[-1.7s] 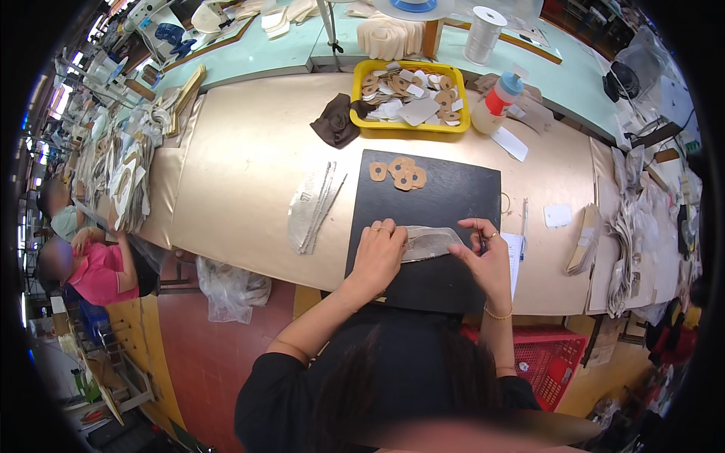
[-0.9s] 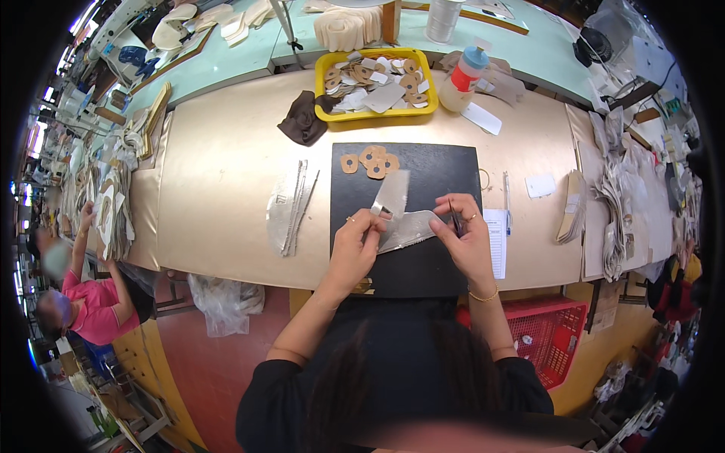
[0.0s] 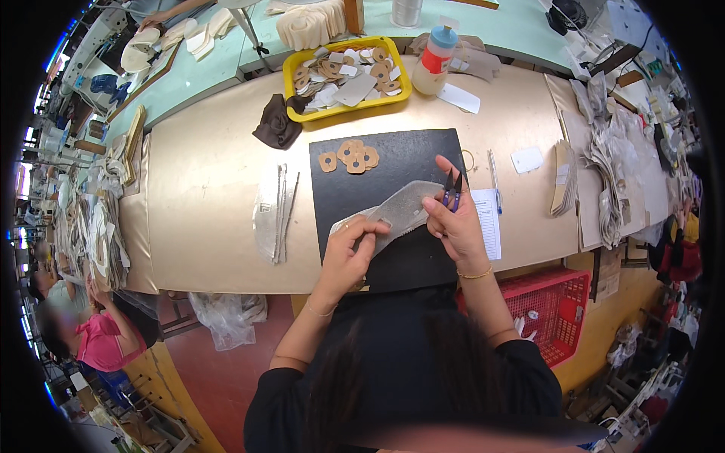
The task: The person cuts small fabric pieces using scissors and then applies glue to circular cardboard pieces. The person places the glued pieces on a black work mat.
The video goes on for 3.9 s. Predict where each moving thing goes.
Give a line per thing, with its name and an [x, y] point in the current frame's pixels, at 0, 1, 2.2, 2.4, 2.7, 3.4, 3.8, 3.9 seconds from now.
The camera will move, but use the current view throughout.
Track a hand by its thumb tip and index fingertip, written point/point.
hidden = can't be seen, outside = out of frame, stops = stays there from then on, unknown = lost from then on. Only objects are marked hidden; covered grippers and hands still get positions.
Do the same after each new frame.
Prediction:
purple-handled thread snips: [452, 191] [410, 230] [403, 226] [403, 226] [403, 226] [408, 224] [417, 212] [416, 215]
beige fabric piece with cutout: [387, 217] [375, 232] [376, 230] [377, 230] [376, 230] [380, 231] [380, 217] [379, 217]
left hand: [372, 233]/[383, 234] [375, 231]/[384, 223] [374, 226]/[383, 220] stops
right hand: [425, 202]/[430, 169] [404, 241]/[399, 221] [400, 233]/[397, 216] [401, 231]/[397, 216] [400, 234]/[397, 217] [403, 230]/[400, 213] [408, 219]/[409, 203] [407, 222]/[406, 205]

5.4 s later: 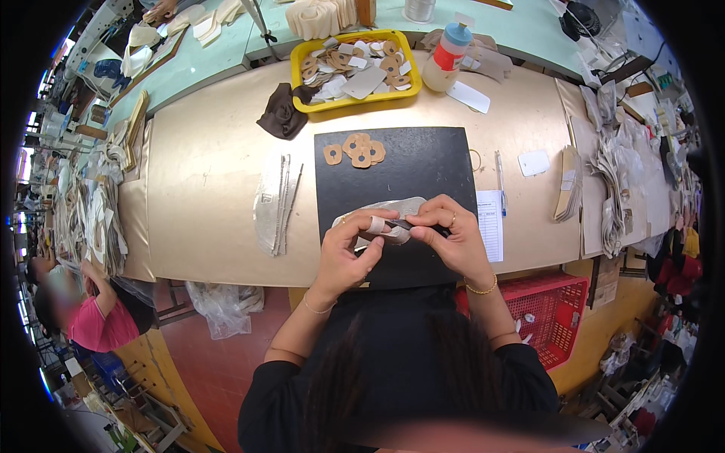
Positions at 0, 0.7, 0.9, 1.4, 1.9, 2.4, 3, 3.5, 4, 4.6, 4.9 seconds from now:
purple-handled thread snips: [412, 226] [412, 228] [413, 228] [414, 234] [418, 232] [416, 234] [417, 235] [419, 222] [418, 218] [442, 210] [438, 203]
beige fabric piece with cutout: [387, 230] [389, 232] [390, 234] [390, 251] [393, 252] [386, 257] [385, 255] [388, 225] [387, 226] [268, 201] [270, 197]
left hand: [381, 240]/[388, 229] [382, 243]/[389, 235] [384, 245]/[389, 234] [377, 246]/[384, 241] [375, 240]/[393, 235] [376, 243]/[394, 239] [380, 244]/[397, 243] [391, 232]/[389, 220] [390, 231]/[387, 222] [272, 207]/[261, 200] [272, 220]/[251, 205]
right hand: [411, 236]/[409, 215] [411, 235]/[408, 218] [412, 235]/[409, 218] [414, 245]/[410, 225] [417, 242]/[415, 225] [420, 243]/[415, 226] [421, 243]/[415, 225] [420, 233]/[417, 214] [420, 223]/[417, 210] [431, 217]/[431, 198] [426, 213]/[426, 194]

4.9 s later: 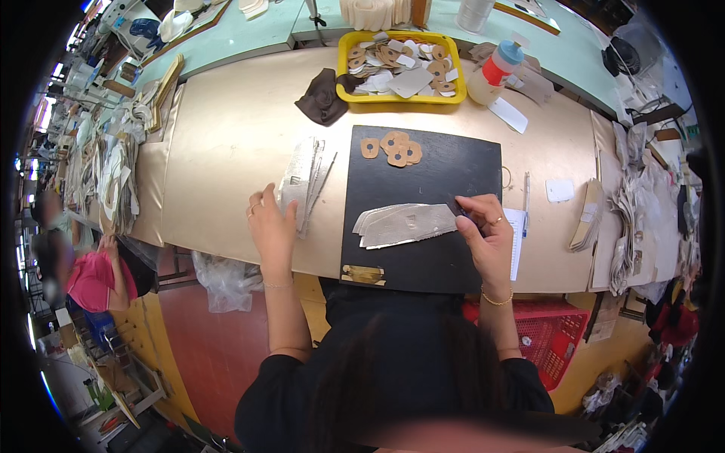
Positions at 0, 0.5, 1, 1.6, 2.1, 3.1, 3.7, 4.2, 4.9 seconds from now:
purple-handled thread snips: [466, 214] [472, 222] [493, 211] [458, 246] [444, 228] [436, 230] [438, 229] [450, 230] [438, 239]
beige fabric piece with cutout: [408, 224] [419, 223] [429, 217] [437, 222] [432, 221] [433, 227] [435, 225] [446, 239] [453, 246]
left hand: [292, 203]/[274, 185] [401, 229]/[399, 209] [404, 222]/[400, 217] [409, 216]/[413, 212] [407, 228]/[414, 211] [410, 234]/[418, 220] [412, 234]/[419, 218] [404, 241]/[416, 222] [398, 248]/[417, 236]
right hand: [453, 222]/[455, 203] [455, 219]/[460, 201] [461, 210]/[472, 185] [429, 245]/[428, 233] [434, 232]/[437, 214] [433, 237]/[434, 221] [435, 234]/[437, 220] [439, 239]/[441, 221] [435, 248]/[437, 227]

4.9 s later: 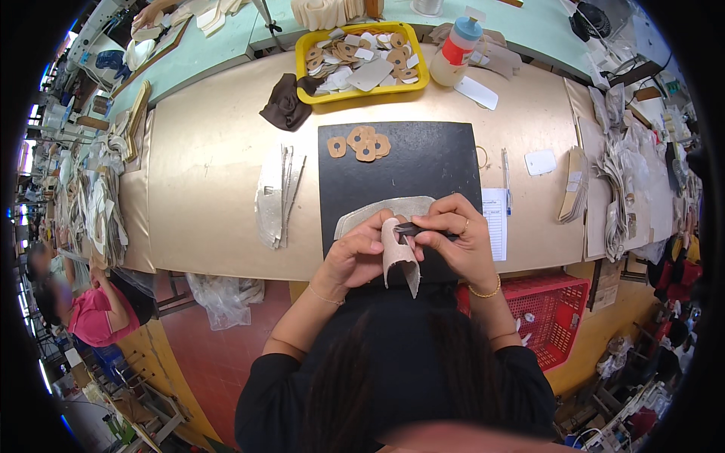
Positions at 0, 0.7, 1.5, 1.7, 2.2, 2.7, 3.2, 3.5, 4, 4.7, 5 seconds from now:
purple-handled thread snips: [417, 230] [417, 228] [417, 232] [414, 232] [420, 235] [436, 207] [423, 233] [416, 234] [417, 234] [427, 223] [424, 223]
beige fabric piece with cutout: [397, 247] [391, 249] [385, 253] [383, 253] [384, 257] [394, 248] [391, 245] [392, 249] [395, 251] [381, 214] [381, 218]
left hand: [376, 245]/[395, 230] [370, 244]/[394, 231] [366, 243]/[394, 239] [366, 242]/[389, 241] [367, 245]/[391, 246] [375, 242]/[389, 236] [378, 237]/[389, 227] [384, 244]/[388, 234] [387, 244]/[392, 235] [388, 233]/[380, 237] [387, 238]/[387, 244]
right hand: [415, 240]/[414, 218] [420, 237]/[417, 218] [424, 241]/[417, 220] [420, 238]/[413, 220] [417, 245]/[408, 227] [432, 216]/[426, 196] [415, 243]/[416, 217] [413, 244]/[412, 220] [417, 240]/[417, 222] [413, 232]/[424, 211] [413, 233]/[421, 213]

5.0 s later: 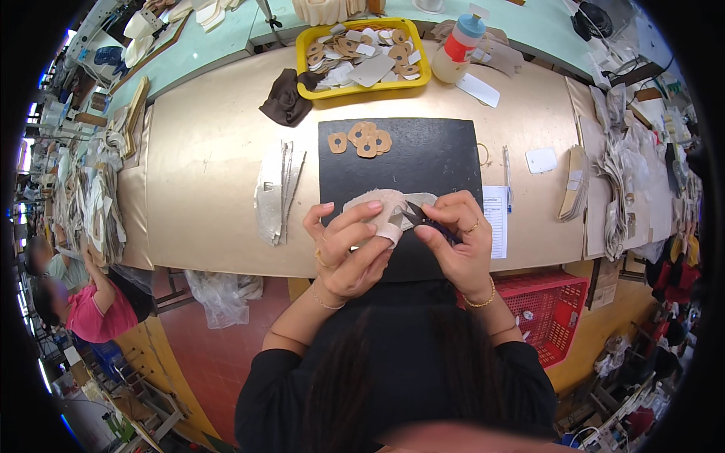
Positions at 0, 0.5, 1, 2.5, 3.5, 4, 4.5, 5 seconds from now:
purple-handled thread snips: [426, 220] [425, 223] [430, 223] [444, 216] [457, 208] [451, 193] [458, 206] [428, 222]
beige fabric piece with cutout: [384, 214] [382, 214] [389, 217] [274, 186] stops
beige fabric piece with cutout: [419, 199] [419, 199] [419, 199] [419, 199] [396, 220] [387, 205] [395, 208] [382, 226]
left hand: [388, 235]/[389, 241] [384, 234]/[389, 240] [386, 235]/[383, 237] [271, 202]/[261, 189] [381, 230]/[384, 224] [374, 212]/[369, 188] [374, 221]/[390, 219] [386, 226]/[392, 216]
right hand: [415, 230]/[424, 210] [418, 230]/[423, 216] [422, 233]/[428, 216] [436, 225]/[438, 206] [456, 215]/[456, 199] [455, 194]/[438, 169] [460, 210]/[443, 196] [418, 236]/[421, 215]

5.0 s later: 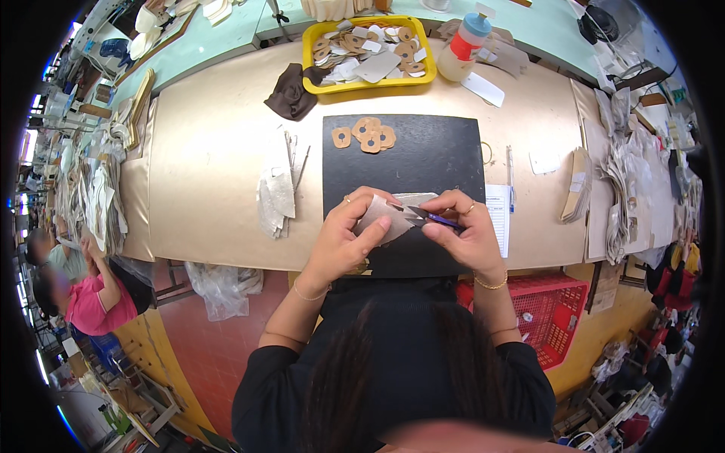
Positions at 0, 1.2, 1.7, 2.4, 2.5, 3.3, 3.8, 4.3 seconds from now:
left hand: [388, 220]/[394, 211] [394, 227]/[399, 214] [391, 220]/[396, 203] [391, 217]/[398, 203] [390, 217]/[397, 203] [392, 239]/[398, 232] [393, 240]/[399, 237] [392, 243]/[398, 239]
right hand: [420, 231]/[423, 211] [417, 233]/[419, 214] [427, 216]/[433, 200] [417, 221]/[427, 206] [419, 220]/[428, 205] [418, 241]/[421, 215] [421, 238]/[424, 218] [422, 236]/[424, 219]

